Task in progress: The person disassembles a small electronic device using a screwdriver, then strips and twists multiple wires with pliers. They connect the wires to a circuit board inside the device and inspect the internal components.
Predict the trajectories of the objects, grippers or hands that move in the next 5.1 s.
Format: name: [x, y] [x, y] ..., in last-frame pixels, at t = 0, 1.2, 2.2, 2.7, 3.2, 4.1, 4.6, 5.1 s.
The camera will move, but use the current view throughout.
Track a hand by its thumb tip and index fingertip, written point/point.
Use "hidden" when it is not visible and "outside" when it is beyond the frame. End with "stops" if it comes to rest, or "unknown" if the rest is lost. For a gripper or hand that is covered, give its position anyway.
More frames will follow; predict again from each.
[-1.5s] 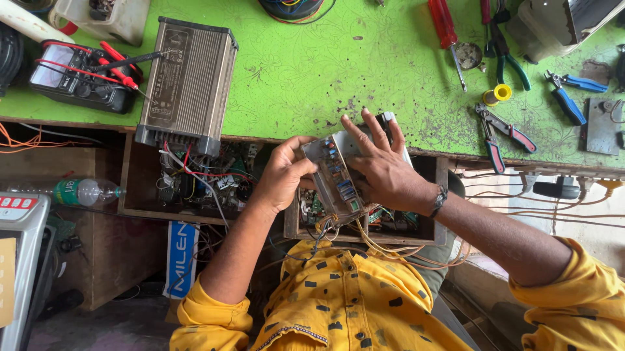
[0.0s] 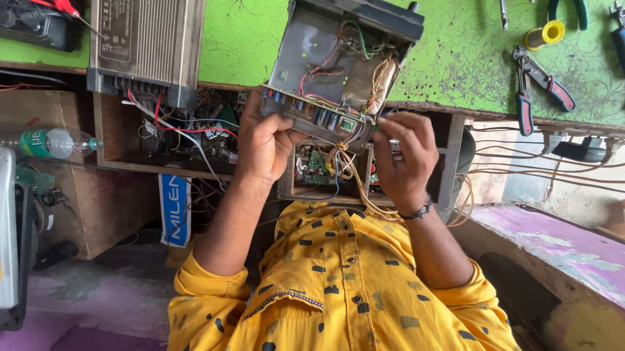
open metal electronic device with circuit board and wires: [337, 73] [345, 70] [345, 30] [350, 32] [352, 32] [355, 32] [364, 29] [360, 32]
left hand: [286, 120]/[279, 79] [303, 135]/[290, 102] [305, 66]/[298, 41] [295, 39]/[287, 15] [296, 41]/[287, 14] [314, 84]/[300, 28] [318, 94]/[314, 35] [314, 70]/[306, 17]
right hand: [379, 129]/[381, 119] [377, 133]/[379, 112] [553, 60]/[574, 34] unknown

